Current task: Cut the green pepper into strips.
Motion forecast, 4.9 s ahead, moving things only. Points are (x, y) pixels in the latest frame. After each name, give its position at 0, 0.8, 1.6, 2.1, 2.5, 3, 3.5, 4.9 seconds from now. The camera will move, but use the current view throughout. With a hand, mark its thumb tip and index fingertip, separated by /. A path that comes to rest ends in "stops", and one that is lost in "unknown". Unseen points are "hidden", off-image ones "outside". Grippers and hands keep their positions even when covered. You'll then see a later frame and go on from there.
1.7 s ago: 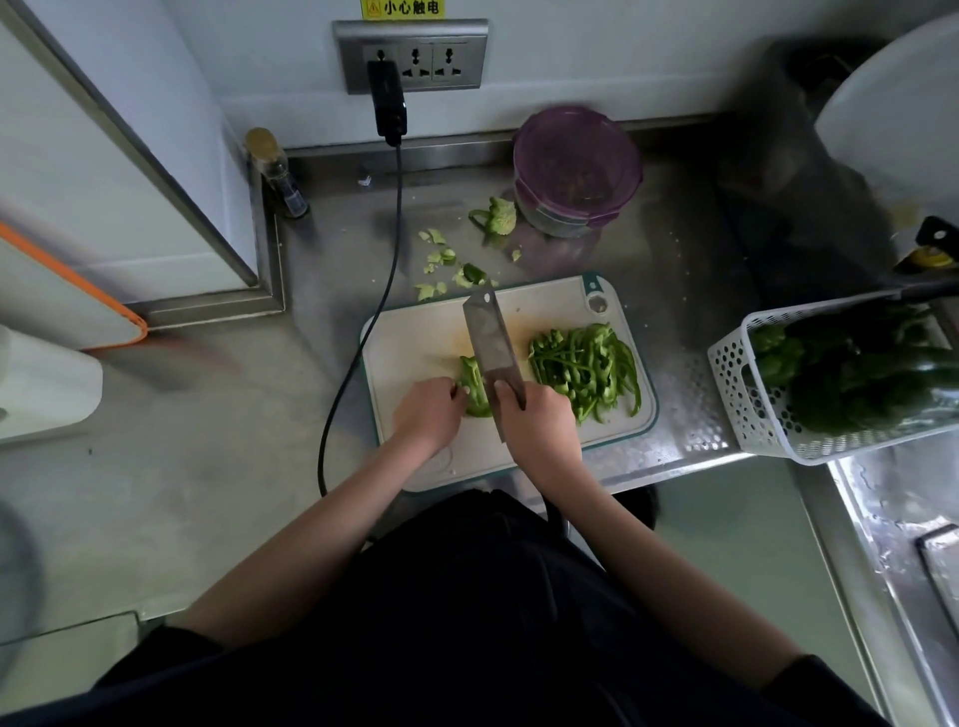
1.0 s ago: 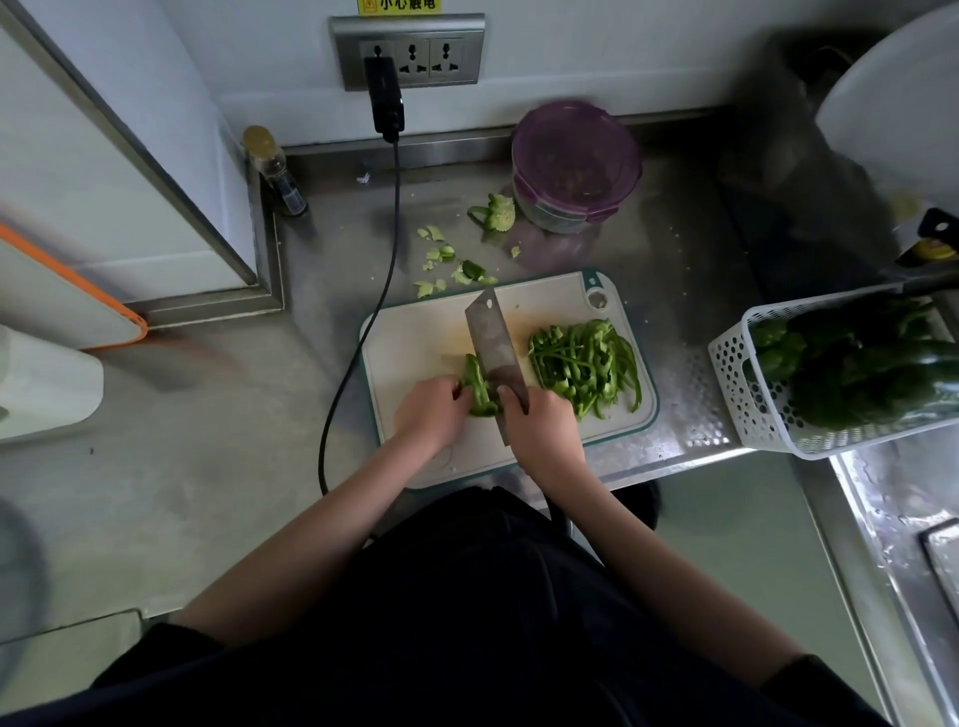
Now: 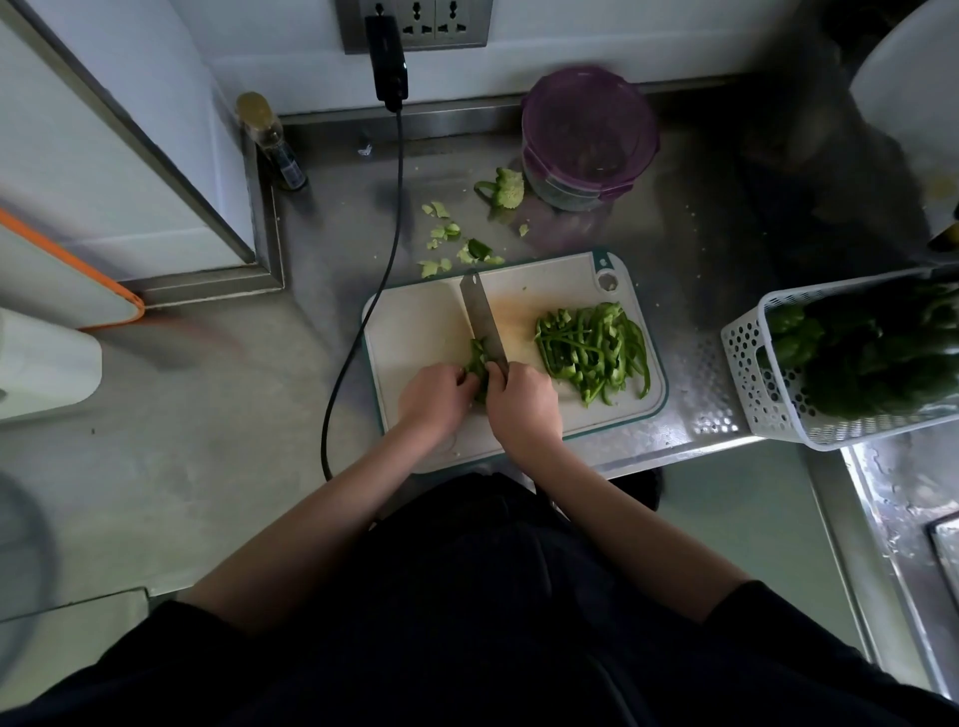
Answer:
cleaver with black handle: (489, 333) (530, 344) (503, 346) (489, 332) (496, 333) (577, 339) (652, 349) (665, 327)
left hand: (474, 373)/(462, 403) (478, 367)/(473, 403) (477, 372)/(468, 405) (479, 372)/(466, 406) (479, 376)/(472, 400) (477, 374)/(456, 384) (561, 430)/(573, 401) (544, 403)/(537, 393)
right hand: (497, 358)/(499, 386) (535, 361)/(543, 402) (508, 377)/(512, 405) (500, 358)/(501, 384) (506, 355)/(510, 383) (571, 350)/(579, 380) (646, 358)/(638, 379) (672, 347)/(676, 375)

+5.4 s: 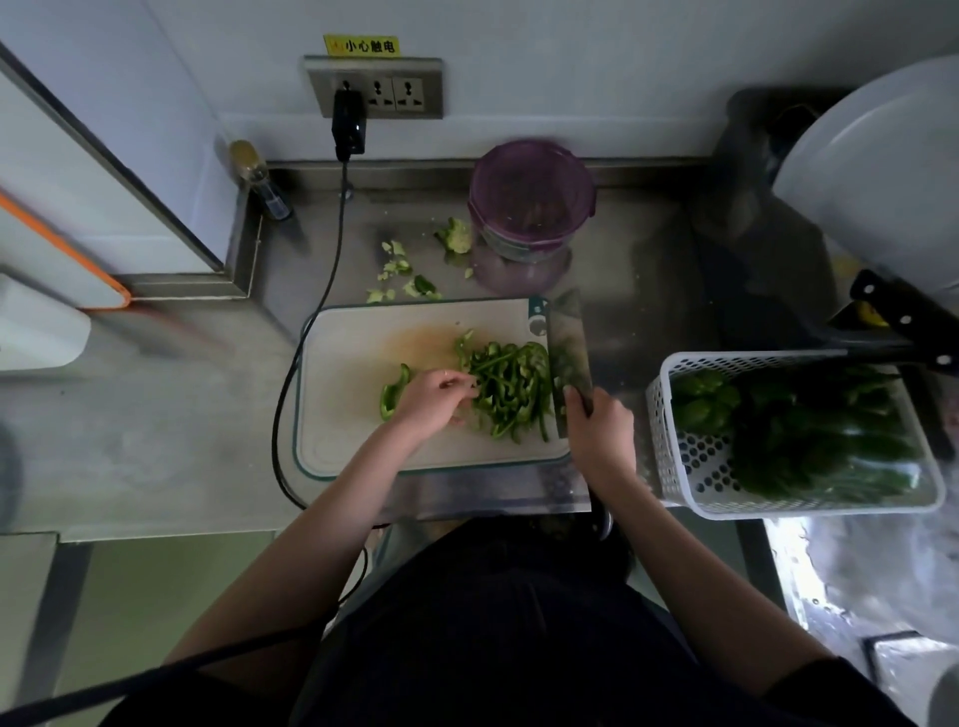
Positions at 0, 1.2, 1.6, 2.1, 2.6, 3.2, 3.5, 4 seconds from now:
cleaver with black handle: (571, 364) (411, 365) (415, 364) (414, 358) (406, 345) (405, 339) (434, 339) (424, 362)
green pepper piece: (394, 393) (406, 398) (409, 401) (408, 401) (408, 394) (409, 402) (411, 397) (411, 406)
left hand: (467, 381)/(474, 379) (393, 389)/(393, 407) (393, 396)/(399, 412) (400, 397)/(394, 411) (399, 398)/(397, 414) (403, 395)/(405, 409) (399, 394)/(397, 412) (399, 391)/(391, 410)
right hand: (573, 387)/(574, 415) (414, 399)/(425, 398) (417, 414)/(427, 400) (421, 427)/(428, 390) (424, 392)/(425, 370) (433, 394)/(427, 356) (459, 394)/(458, 357) (434, 380)/(437, 386)

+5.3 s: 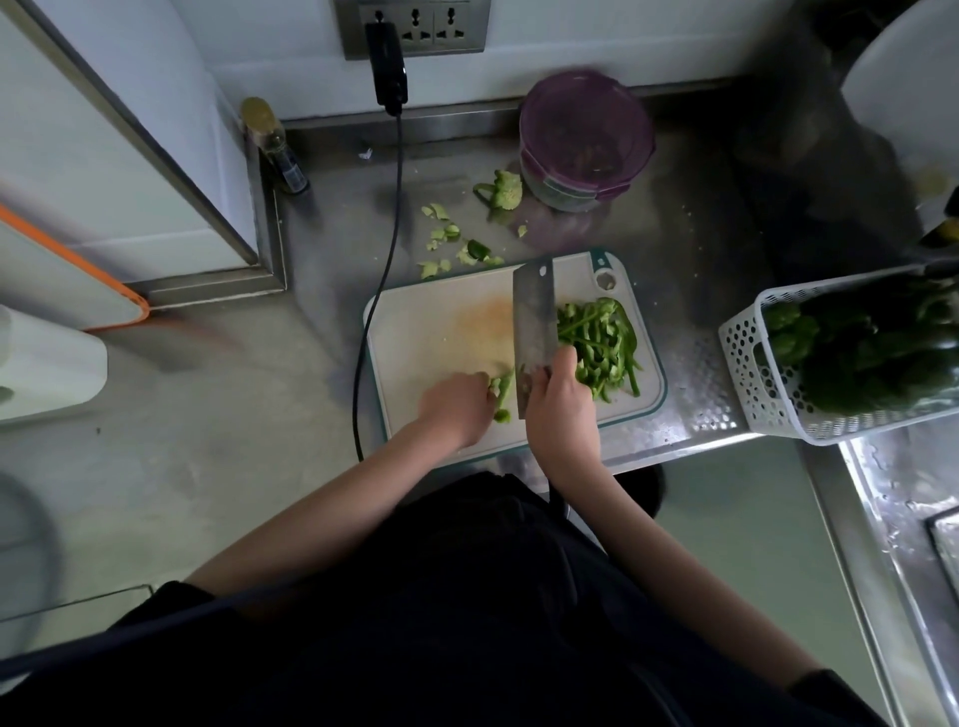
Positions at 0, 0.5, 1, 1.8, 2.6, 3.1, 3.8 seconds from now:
cleaver with black handle: (536, 339) (519, 339) (515, 340) (529, 326) (557, 354) (517, 353) (508, 336)
left hand: (488, 382)/(479, 396) (494, 389)/(495, 422) (498, 389)/(498, 421) (494, 390)/(496, 419) (480, 383)/(488, 373) (472, 389)/(477, 377) (488, 403)/(481, 376)
right hand: (541, 365)/(546, 371) (528, 385)/(529, 389) (526, 400)/(523, 390) (552, 360)/(554, 350) (573, 379)/(580, 388) (541, 392)/(544, 388) (518, 378)/(524, 380)

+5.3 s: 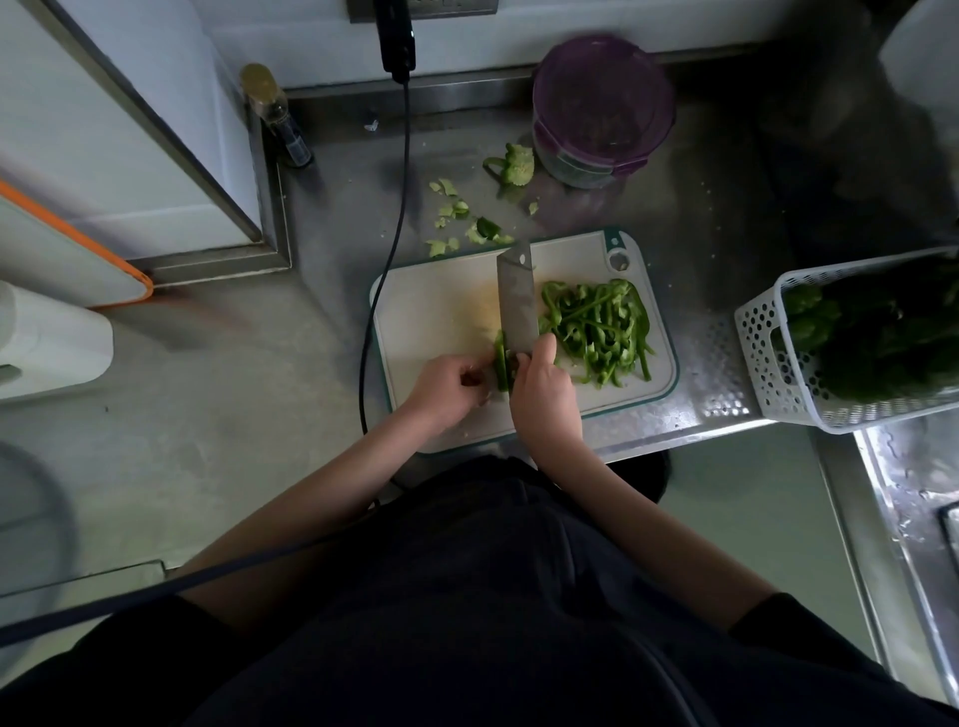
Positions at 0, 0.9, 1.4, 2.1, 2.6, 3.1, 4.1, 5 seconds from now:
cleaver with black handle: (518, 313) (501, 307) (507, 314) (539, 317) (535, 306) (551, 313) (665, 295) (623, 269)
green pepper piece: (502, 363) (498, 354) (500, 359) (527, 354) hidden hidden hidden hidden
left hand: (487, 389)/(500, 366) (486, 375)/(502, 362) (482, 399)/(493, 344) (491, 394)/(491, 362) (506, 391)/(528, 344) (517, 375)/(537, 338) (531, 341)/(530, 300) (554, 336)/(578, 289)
right hand: (525, 357)/(531, 359) (519, 369)/(515, 344) (525, 373)/(523, 351) (553, 352)/(559, 357) (567, 365)/(561, 335) (578, 357)/(582, 346) (688, 295)/(687, 313) (663, 254)/(656, 291)

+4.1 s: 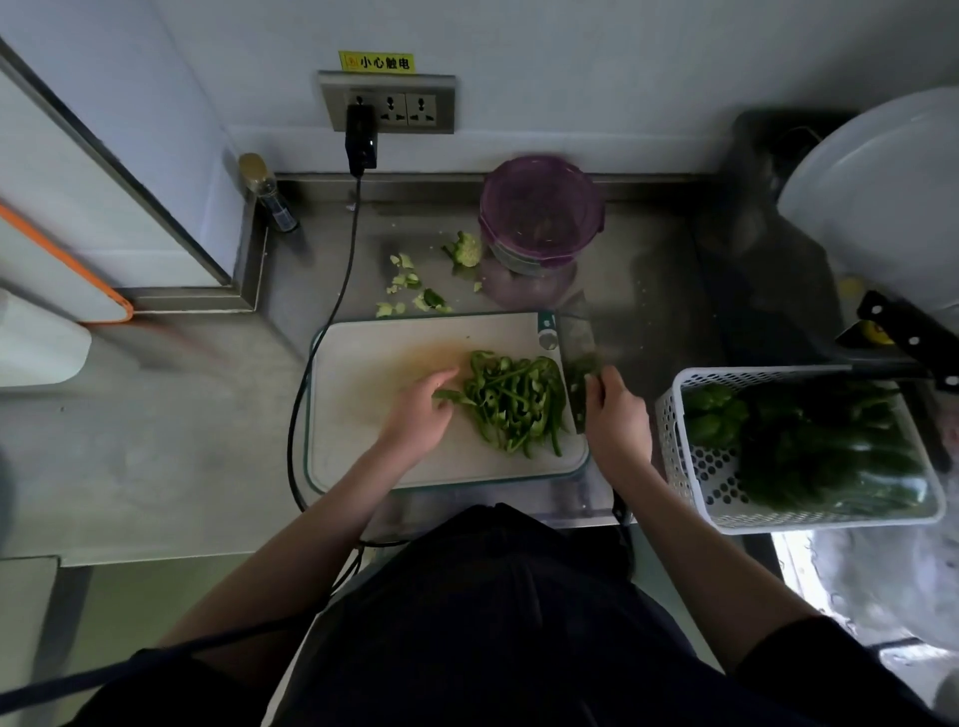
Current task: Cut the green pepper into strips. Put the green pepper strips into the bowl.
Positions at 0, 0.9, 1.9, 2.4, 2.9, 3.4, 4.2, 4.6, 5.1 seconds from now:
cleaver with black handle: (580, 375) (527, 344) (385, 340) (400, 315) (417, 310) stops
purple round lid: (541, 208) (541, 208) (541, 208) (541, 228) (535, 244) (525, 247) (518, 256) stops
clear plastic bowl: (533, 252) (533, 252) (533, 244) (536, 261) (531, 267) (522, 266) stops
left hand: (446, 401)/(453, 363) (458, 396)/(486, 357) (349, 387)/(332, 391) (416, 326)/(398, 338) (504, 263)/(499, 269) (480, 223)/(472, 261) (491, 201)/(492, 217) (486, 209)/(485, 212) (480, 202)/(471, 190)
right hand: (592, 376)/(593, 393) (555, 334)/(544, 366) (549, 229)/(550, 258) (553, 261)/(559, 278) (554, 277)/(574, 298) (572, 218)/(575, 247) (553, 183)/(549, 220) (546, 197)/(554, 208) (556, 185)/(560, 187)

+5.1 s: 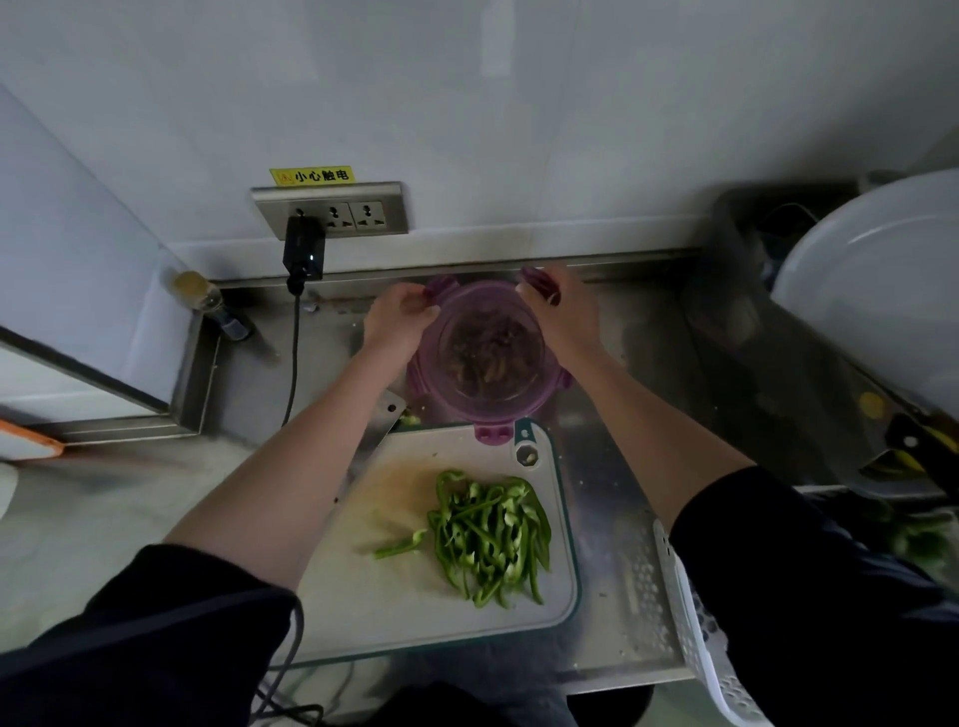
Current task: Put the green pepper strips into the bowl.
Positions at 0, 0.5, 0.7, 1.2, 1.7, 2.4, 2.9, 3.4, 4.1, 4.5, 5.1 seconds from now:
pile of green pepper strips: (489, 535) (489, 535) (489, 535) (489, 535) (489, 535) (489, 535) (489, 535) (489, 535) (480, 545) (460, 532) (426, 536)
purple round lid: (489, 352) (495, 345) (507, 328) (637, 295) (634, 313) (588, 379) stops
clear plastic bowl: (489, 361) (492, 356) (492, 352) (505, 349) (470, 345) (362, 443) (353, 537) (317, 597) (253, 682) (258, 715) outside
left hand: (439, 305)/(430, 290) (452, 320)/(449, 310) (452, 289)/(471, 320) (470, 384)/(465, 386) (421, 370)/(418, 370) (296, 488)/(310, 486) (288, 580)/(295, 585) (243, 638)/(250, 647) (160, 725)/outside outside outside
right hand: (520, 284)/(527, 283) (533, 269)/(531, 279) (570, 253)/(565, 267) (719, 286)/(717, 289) (665, 316)/(667, 335) (529, 437)/(517, 416) (509, 465)/(484, 424) (490, 492)/(498, 447) (414, 590)/(517, 536) (414, 591)/(459, 515) (386, 601)/(389, 503)

